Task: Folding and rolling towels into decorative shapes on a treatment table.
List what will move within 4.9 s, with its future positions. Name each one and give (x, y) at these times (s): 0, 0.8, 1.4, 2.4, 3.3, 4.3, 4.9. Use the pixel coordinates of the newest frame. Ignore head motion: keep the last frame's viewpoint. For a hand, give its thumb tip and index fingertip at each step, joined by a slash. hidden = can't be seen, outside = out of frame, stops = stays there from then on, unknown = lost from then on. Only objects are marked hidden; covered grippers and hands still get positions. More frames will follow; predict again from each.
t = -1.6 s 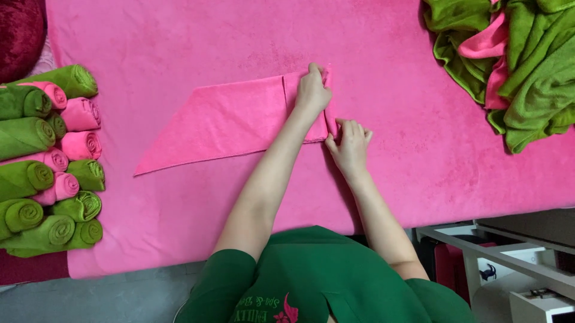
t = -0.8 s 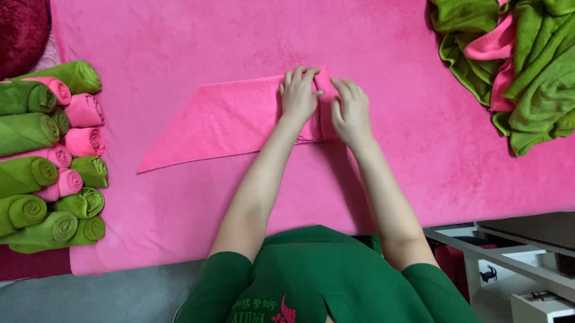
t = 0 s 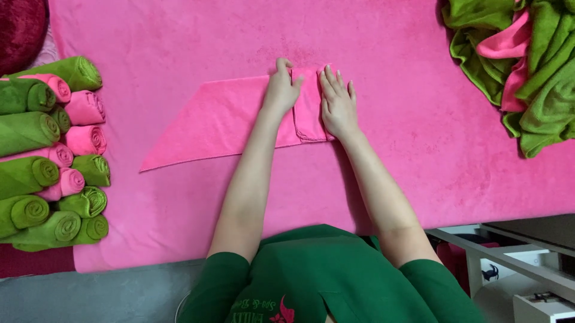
left hand: (303, 78)/(290, 66) (313, 104)/(313, 80) (337, 88)/(334, 68) (330, 94)/(324, 71) (314, 95)/(310, 68) (310, 100)/(306, 72) (298, 100)/(298, 75)
right hand: (324, 97)/(320, 73) (325, 98)/(320, 73) (319, 103)/(343, 66) (323, 138)/(318, 131) (318, 144)/(312, 141) (322, 111)/(316, 96) (297, 103)/(302, 79)

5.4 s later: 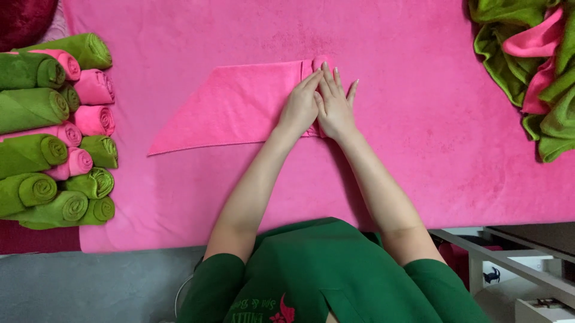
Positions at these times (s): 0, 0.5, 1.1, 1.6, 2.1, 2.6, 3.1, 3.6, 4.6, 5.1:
left hand: (315, 92)/(323, 72) (324, 93)/(328, 73) (335, 79)/(324, 74) (320, 87)/(315, 73) (316, 88)/(310, 72) (304, 91)/(299, 74) (297, 90)/(306, 73) (294, 91)/(296, 69) (237, 101)/(223, 77) (288, 124)/(285, 106)
right hand: (314, 92)/(317, 69) (322, 98)/(332, 63) (325, 140)/(323, 127) (317, 142)/(316, 128) (313, 143)/(307, 125) (307, 151)/(298, 131) (310, 153)/(295, 136) (312, 126)/(302, 112) (285, 99)/(286, 71) (287, 101)/(285, 73)

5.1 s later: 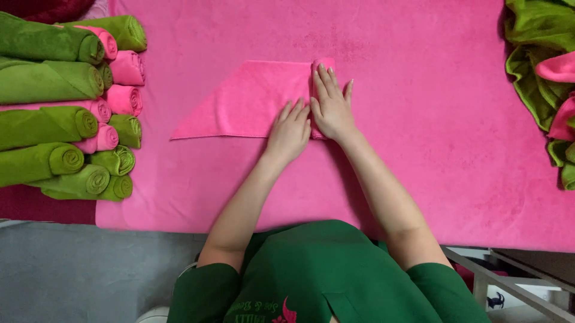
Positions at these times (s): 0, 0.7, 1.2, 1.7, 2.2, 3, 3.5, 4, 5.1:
pink towel: (265, 100) (269, 100) (267, 102) (287, 84) (312, 100) (310, 114) (309, 110) (306, 110) (314, 115)
left hand: (309, 123)/(308, 105) (350, 123)/(332, 109) (328, 111)/(330, 99) (348, 108)/(351, 94) (322, 163)/(333, 153) (301, 177)/(304, 160) (292, 155)/(295, 149) (294, 155)/(304, 149) (319, 99)/(300, 75)
right hand: (311, 100)/(313, 72) (327, 81)/(317, 76) (329, 76)/(317, 74) (367, 70)/(351, 64) (369, 153)/(364, 137) (357, 159)/(354, 143) (353, 139)/(352, 133) (350, 137)/(349, 132) (338, 166)/(319, 151)

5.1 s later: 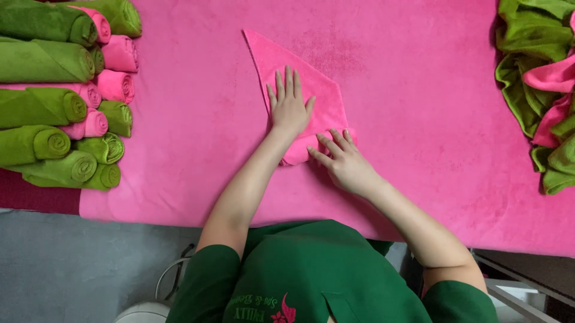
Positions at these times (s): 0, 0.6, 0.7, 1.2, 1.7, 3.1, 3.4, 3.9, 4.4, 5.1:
pink towel: (308, 112) (306, 109) (305, 107) (301, 108) (298, 103) (294, 97) stops
left hand: (314, 97)/(296, 72) (295, 84)/(294, 67) (300, 141)/(302, 126) (287, 165)/(295, 146) (287, 153)/(285, 135) (293, 138)/(280, 113) (280, 127)/(276, 109) (269, 125)/(277, 112) (275, 133)/(267, 118) (270, 126)/(266, 121)
right hand: (330, 164)/(312, 148) (332, 165)/(313, 149) (331, 164)/(312, 148) (342, 146)/(319, 136) (333, 142)/(328, 127) (333, 125)/(320, 103) stops

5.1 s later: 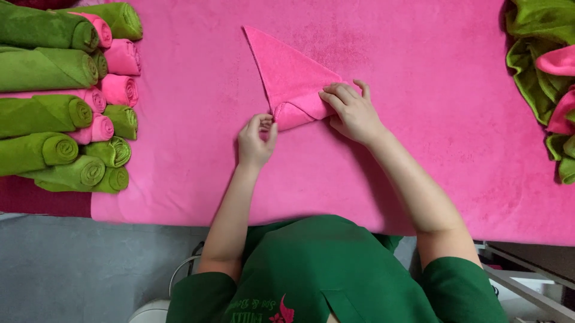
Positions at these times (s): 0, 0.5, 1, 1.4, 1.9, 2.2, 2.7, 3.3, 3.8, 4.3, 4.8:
pink towel: (296, 91) (296, 90) (297, 84) (299, 91) (298, 86) (297, 92) (299, 106) (303, 109) (305, 101) (305, 98) (306, 94)
left hand: (274, 123)/(270, 118) (281, 107)/(283, 103) (318, 89)/(297, 77) (299, 57)/(269, 40) (298, 120)/(296, 104) (289, 131)/(292, 108) (280, 138)/(283, 119) (278, 127)/(272, 112) (276, 102)/(274, 108) (282, 95)/(281, 94) (282, 120)/(275, 91)
right hand: (337, 119)/(323, 96) (337, 119)/(322, 96) (335, 120)/(323, 96) (339, 117)/(322, 94) (335, 121)/(322, 96) (340, 117)/(323, 92) (341, 137)/(333, 115) (341, 127)/(337, 109) (342, 104)/(339, 95) (344, 104)/(336, 104) (340, 114)/(335, 92)

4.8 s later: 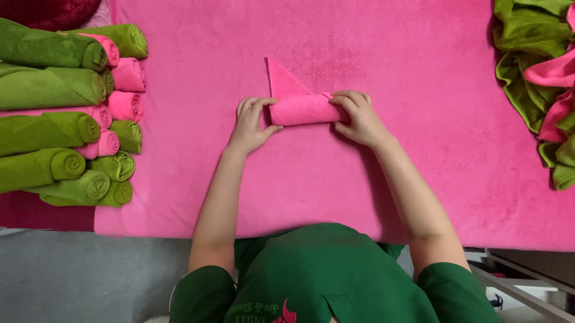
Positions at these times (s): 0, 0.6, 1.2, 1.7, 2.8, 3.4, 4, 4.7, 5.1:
pink towel: (304, 105) (307, 123) (306, 106) (310, 90) (302, 150) (331, 148) (332, 138) stops
left hand: (281, 131)/(274, 103) (283, 135)/(276, 116) (282, 99)/(273, 86) (285, 99)/(294, 77) (335, 143)/(329, 124) (329, 140)/(332, 136) (327, 140)/(329, 138) (325, 139)/(327, 135) (321, 133)/(324, 133)
right hand: (337, 123)/(331, 102) (341, 137)/(332, 117) (339, 104)/(326, 106) (341, 101)/(328, 86) (344, 137)/(343, 132) (339, 150)/(336, 151) (333, 148)/(330, 147) (332, 147)/(331, 146) (336, 136)/(332, 139)

